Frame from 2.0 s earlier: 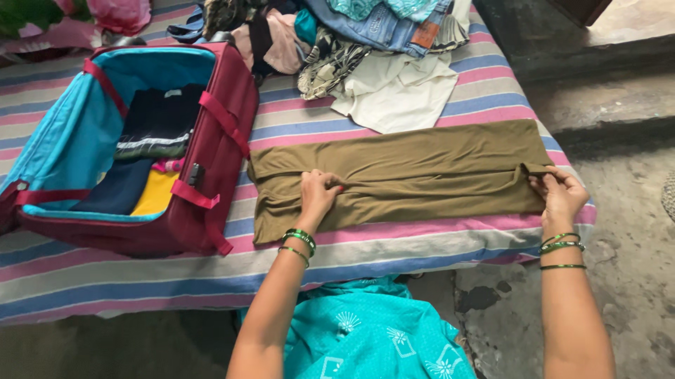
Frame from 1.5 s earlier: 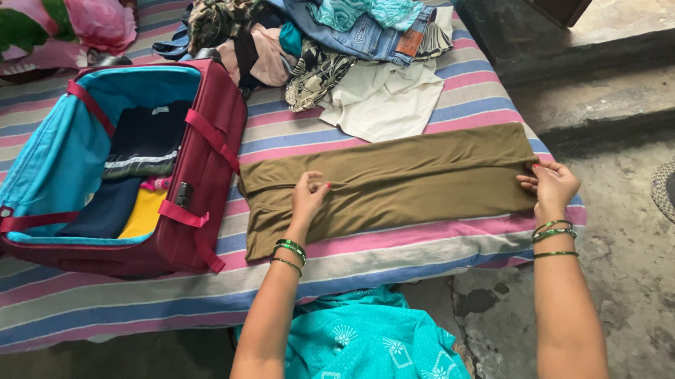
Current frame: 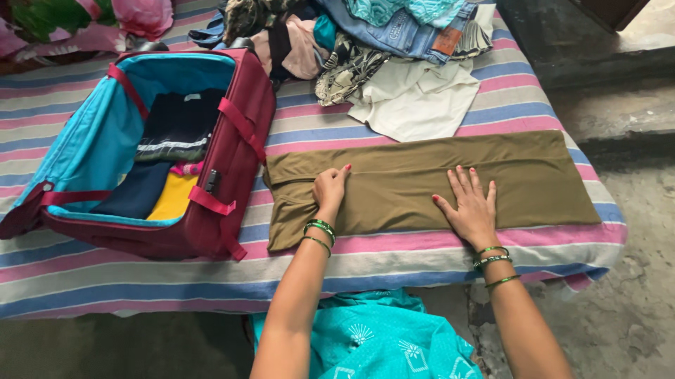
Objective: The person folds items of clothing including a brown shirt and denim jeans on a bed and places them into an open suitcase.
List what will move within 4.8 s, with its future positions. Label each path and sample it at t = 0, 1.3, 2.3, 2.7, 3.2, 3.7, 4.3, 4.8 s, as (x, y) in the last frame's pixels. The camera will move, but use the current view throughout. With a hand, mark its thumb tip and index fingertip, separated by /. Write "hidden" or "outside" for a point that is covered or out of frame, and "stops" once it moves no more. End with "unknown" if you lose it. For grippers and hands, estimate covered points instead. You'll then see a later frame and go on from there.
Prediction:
olive brown shirt: (422, 186) (432, 193) (420, 187) (417, 186) (414, 185) (409, 185) (374, 192) (374, 195)
left hand: (350, 167)/(342, 180) (280, 200)/(274, 196) (378, 208)/(351, 175) (369, 207)/(351, 174) (365, 207)/(352, 177) (364, 207)/(357, 182) (362, 207)/(362, 192) (365, 208)/(364, 195)
right hand: (434, 199)/(450, 169) (355, 217)/(360, 186) (417, 199)/(444, 172) (422, 205)/(434, 176) (550, 173)/(567, 165) (540, 155)/(554, 157) (397, 187)/(403, 177) (381, 184)/(389, 183)

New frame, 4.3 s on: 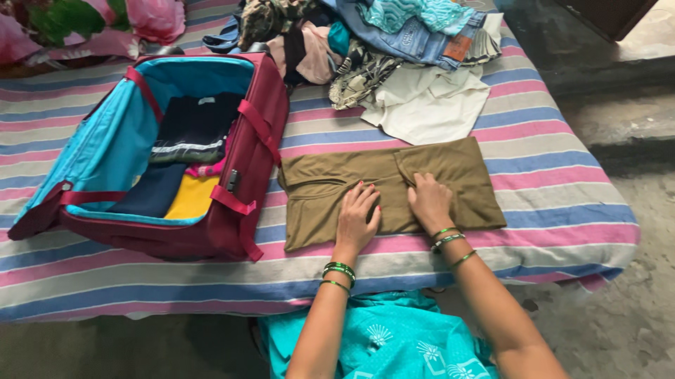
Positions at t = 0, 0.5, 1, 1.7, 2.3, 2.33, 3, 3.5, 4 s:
left hand: (378, 208)/(377, 193) (380, 208)/(380, 195) (381, 203)/(384, 193) (392, 187)/(393, 166) (388, 185)/(383, 159) (389, 184)/(384, 160) (388, 182)/(385, 158) (400, 182)/(401, 160) (416, 178)/(388, 150)
right hand: (410, 188)/(416, 179) (395, 186)/(403, 185) (399, 197)/(402, 191) (398, 231)/(395, 215) (394, 227)/(394, 215) (395, 223)/(396, 213) (435, 186)/(459, 164) (413, 174)/(424, 150) (429, 163)/(454, 140)

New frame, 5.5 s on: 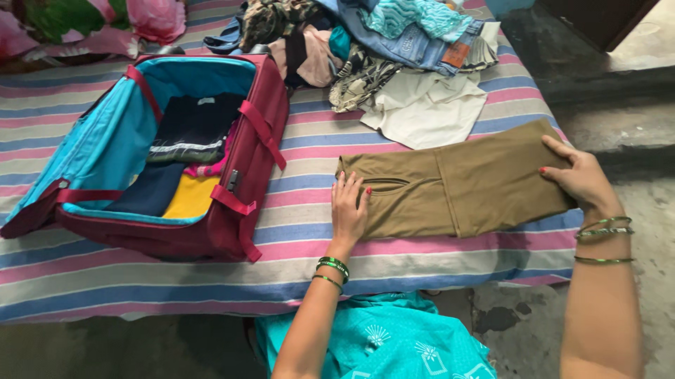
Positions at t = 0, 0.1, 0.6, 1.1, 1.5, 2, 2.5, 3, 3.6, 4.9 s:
olive brown shirt: (448, 189) (445, 188) (403, 189) (396, 193) (396, 196) (396, 196) (395, 196) (397, 195) (395, 197) (391, 197)
left hand: (368, 190)/(360, 178) (361, 185)/(358, 178) (318, 184)/(338, 175) (344, 185)/(351, 175) (360, 200)/(353, 176) (355, 195)/(354, 176) (360, 192)/(354, 170) (404, 185)/(394, 164) (382, 176)/(356, 155) (369, 208)/(356, 183)
right hand: (539, 173)/(541, 139) (526, 168)/(528, 133) (378, 197)/(373, 160) (354, 221)/(349, 190) (386, 209)/(407, 173) (352, 271)/(348, 232) (391, 195)/(412, 163) (404, 192)/(418, 165) (397, 175)/(424, 150) (418, 191)/(439, 167)

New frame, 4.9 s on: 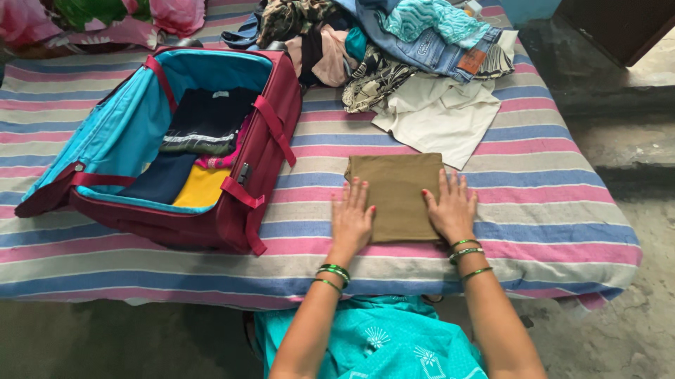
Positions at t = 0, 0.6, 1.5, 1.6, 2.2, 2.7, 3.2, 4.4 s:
left hand: (374, 209)/(362, 183) (396, 199)/(384, 175) (402, 210)/(373, 178) (402, 207)/(373, 176) (391, 182)/(369, 156) (384, 194)/(348, 166) (371, 205)/(337, 180) (337, 195)/(336, 187)
right hand: (423, 193)/(444, 170) (396, 215)/(404, 188) (411, 174)/(432, 154) (412, 171)/(438, 151) (412, 175)/(434, 154) (415, 192)/(451, 171) (435, 197)/(456, 189) (402, 241)/(392, 218)

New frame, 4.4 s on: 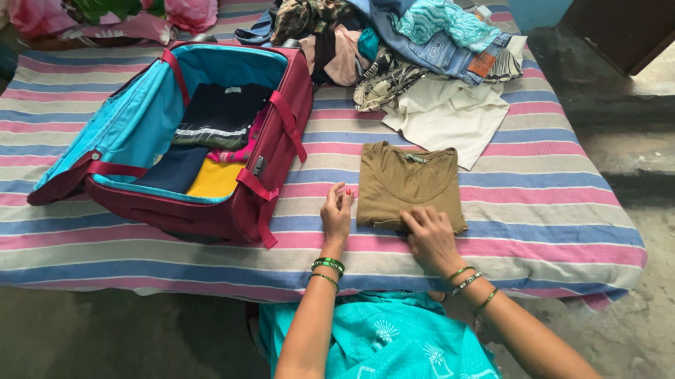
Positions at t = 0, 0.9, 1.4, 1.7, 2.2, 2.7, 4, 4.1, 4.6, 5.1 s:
left hand: (345, 192)/(343, 184) (369, 197)/(364, 178) (428, 186)/(430, 171) (410, 185)/(420, 160) (400, 174)/(391, 151) (397, 176)/(380, 150) (370, 169)/(357, 155) (363, 173)/(345, 162) (368, 181)/(358, 190) (365, 178)/(363, 184)
right hand: (409, 237)/(400, 215) (413, 206)/(420, 203) (433, 190)/(434, 181) (414, 186)/(429, 164) (417, 178)/(433, 159) (404, 191)/(401, 168) (440, 169)/(456, 158) (447, 172)/(468, 162) (443, 189)/(455, 183) (439, 192)/(450, 168)

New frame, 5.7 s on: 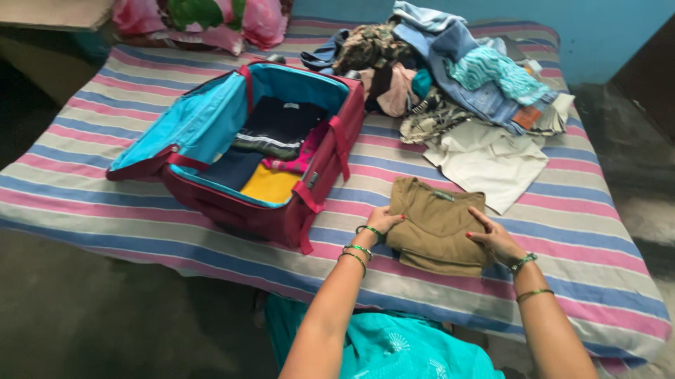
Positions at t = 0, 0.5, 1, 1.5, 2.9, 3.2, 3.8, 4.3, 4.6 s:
olive brown shirt: (438, 226) (388, 177) (261, 142) (256, 157) (260, 163) (260, 166) (256, 164) (257, 160) (256, 156)
left hand: (406, 214)/(406, 208) (351, 159)/(353, 152) (231, 126)/(229, 118) (220, 143)/(223, 145) (260, 165)/(249, 136) (260, 171)/(252, 142) (265, 160)/(247, 134) (261, 158)/(261, 133) (261, 154)/(263, 131)
right hand: (468, 235)/(468, 207) (415, 186)/(419, 150) (279, 143)/(285, 107) (272, 168)/(272, 147) (267, 184)/(276, 143) (270, 189)/(280, 151) (266, 193)/(259, 157) (270, 191)/(244, 181) (265, 188)/(243, 178)

